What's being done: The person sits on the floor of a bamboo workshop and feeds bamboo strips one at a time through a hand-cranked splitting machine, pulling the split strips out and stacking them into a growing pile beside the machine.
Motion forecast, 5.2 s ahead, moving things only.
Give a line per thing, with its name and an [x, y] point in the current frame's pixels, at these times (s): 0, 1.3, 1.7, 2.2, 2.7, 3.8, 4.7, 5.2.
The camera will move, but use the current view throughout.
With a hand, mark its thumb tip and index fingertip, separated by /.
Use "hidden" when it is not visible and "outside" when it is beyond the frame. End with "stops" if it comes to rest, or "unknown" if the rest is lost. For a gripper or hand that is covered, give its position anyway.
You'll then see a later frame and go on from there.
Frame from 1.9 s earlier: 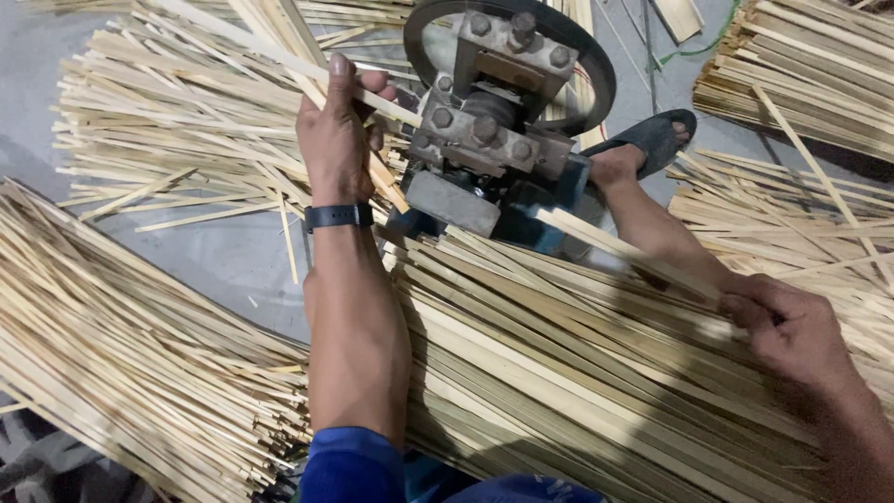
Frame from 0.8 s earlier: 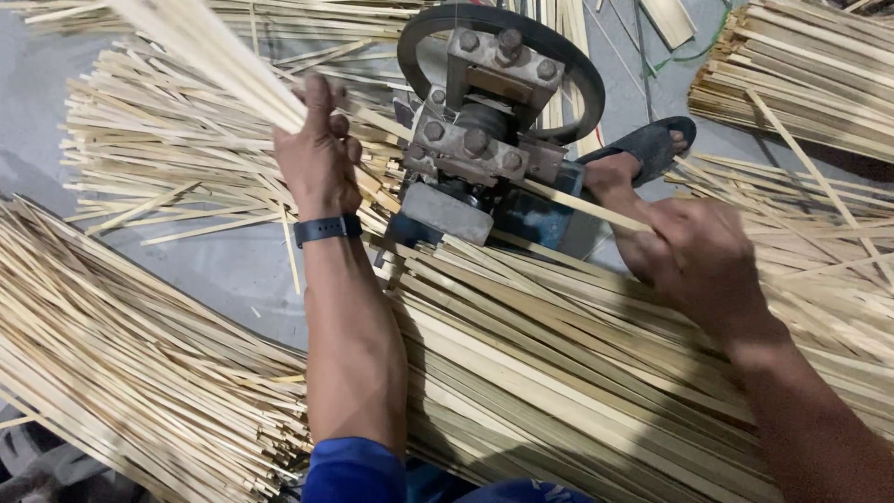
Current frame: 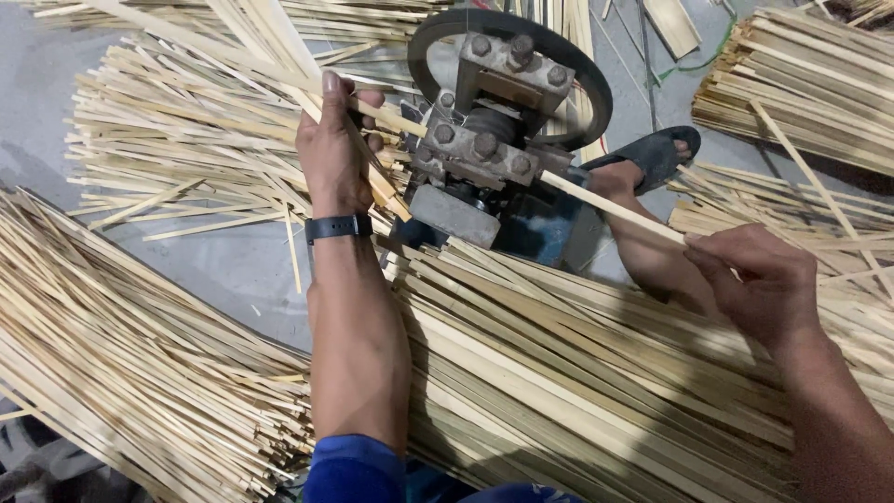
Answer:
bundle of split bamboo strips: [304, 87] [290, 82] [258, 81] [293, 91] [264, 80] [226, 84] [275, 85] [270, 90]
flat bamboo strip: [705, 251] [213, 39] hidden hidden hidden hidden hidden hidden
flat bamboo strip: hidden [681, 309] [611, 223] [363, 114] [202, 65] hidden hidden hidden
flat bamboo strip: hidden hidden hidden [683, 299] [655, 240] hidden hidden hidden
flat bamboo strip: hidden hidden hidden hidden hidden [662, 239] [192, 45] hidden
flat bamboo strip: hidden hidden hidden hidden hidden hidden [733, 271] [591, 211]
left hand: [328, 74]/[347, 90] [312, 74]/[332, 84] [310, 81]/[314, 92] [329, 79]/[341, 92] [287, 73]/[313, 88] [264, 77]/[292, 89] [301, 73]/[315, 89] [304, 79]/[312, 93]
right hand: [693, 253]/[691, 247] [680, 308]/[674, 299] [617, 237]/[619, 231] [663, 298]/[660, 295] [642, 247]/[645, 238] [655, 246]/[656, 243] [696, 256]/[694, 244] [595, 260]/[586, 245]

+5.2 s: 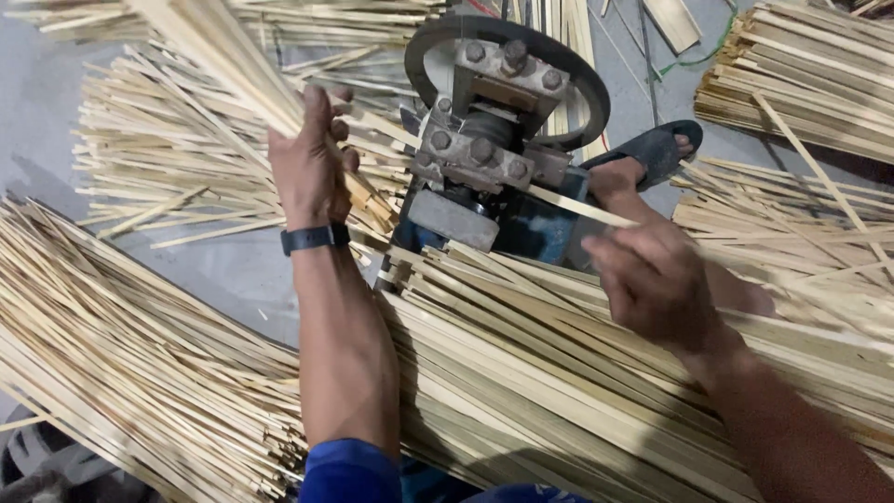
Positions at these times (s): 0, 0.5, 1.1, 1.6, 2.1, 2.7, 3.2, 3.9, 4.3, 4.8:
bundle of split bamboo strips: [272, 98] [299, 97] [215, 100] [269, 100] [281, 108] [293, 104] [270, 97] [271, 104] [283, 99] [288, 102]
flat bamboo strip: [594, 212] [268, 73] hidden hidden hidden hidden hidden hidden hidden hidden
flat bamboo strip: hidden hidden [706, 292] [720, 272] [679, 248] [366, 128] [204, 68] hidden hidden hidden
flat bamboo strip: hidden hidden hidden hidden hidden hidden [690, 318] [726, 271] [615, 225] [337, 110]
left hand: [306, 86]/[314, 100] [329, 75]/[323, 87] [260, 85]/[276, 97] [307, 84]/[319, 105] [338, 100]/[321, 97] [336, 88]/[338, 94] [306, 84]/[318, 98] [309, 88]/[316, 109] [337, 96]/[325, 93] [335, 88]/[338, 93]
right hand: [598, 261]/[589, 246] [627, 305]/[632, 293] [695, 303]/[694, 290] [700, 274]/[705, 267] [665, 259]/[674, 252] [675, 310]/[656, 294] [674, 316]/[668, 299] [733, 293]/[730, 273] [621, 265]/[617, 257] [700, 305]/[703, 291]

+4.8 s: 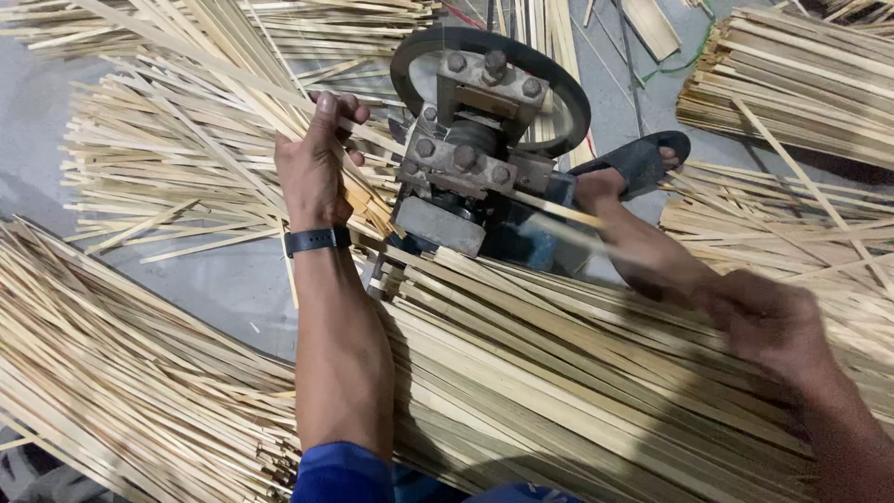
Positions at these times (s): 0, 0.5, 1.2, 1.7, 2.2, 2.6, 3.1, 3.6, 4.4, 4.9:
bundle of split bamboo strips: [279, 106] [204, 115] [276, 108] [241, 107] [280, 107] [250, 107] [266, 109] [271, 109] [111, 161] [263, 101]
flat bamboo strip: [705, 291] [618, 225] [246, 79] hidden hidden hidden hidden hidden hidden hidden
flat bamboo strip: hidden hidden [698, 294] [598, 219] [330, 110] hidden hidden hidden hidden hidden
flat bamboo strip: hidden hidden hidden hidden [653, 240] [703, 237] [583, 214] [263, 81] hidden hidden
flat bamboo strip: hidden hidden hidden hidden hidden hidden hidden [685, 313] [679, 256] [198, 61]
thin bamboo strip: hidden hidden hidden hidden hidden hidden hidden hidden [682, 339] [745, 370]
left hand: [326, 93]/[329, 97] [252, 101]/[272, 106] [309, 87]/[311, 97] [285, 94]/[297, 113] [323, 90]/[329, 99] [281, 89]/[300, 99] [315, 95]/[324, 103] [309, 88]/[318, 97] [171, 125]/[199, 122] [308, 99]/[312, 103]
right hand: [691, 302]/[694, 288] [607, 259]/[602, 239] [714, 309]/[704, 289] [610, 256]/[608, 231] [610, 247]/[609, 230] [694, 247]/[681, 231] [598, 259]/[596, 251] [672, 315]/[667, 293] [658, 293]/[700, 234] [725, 342]/[709, 338]

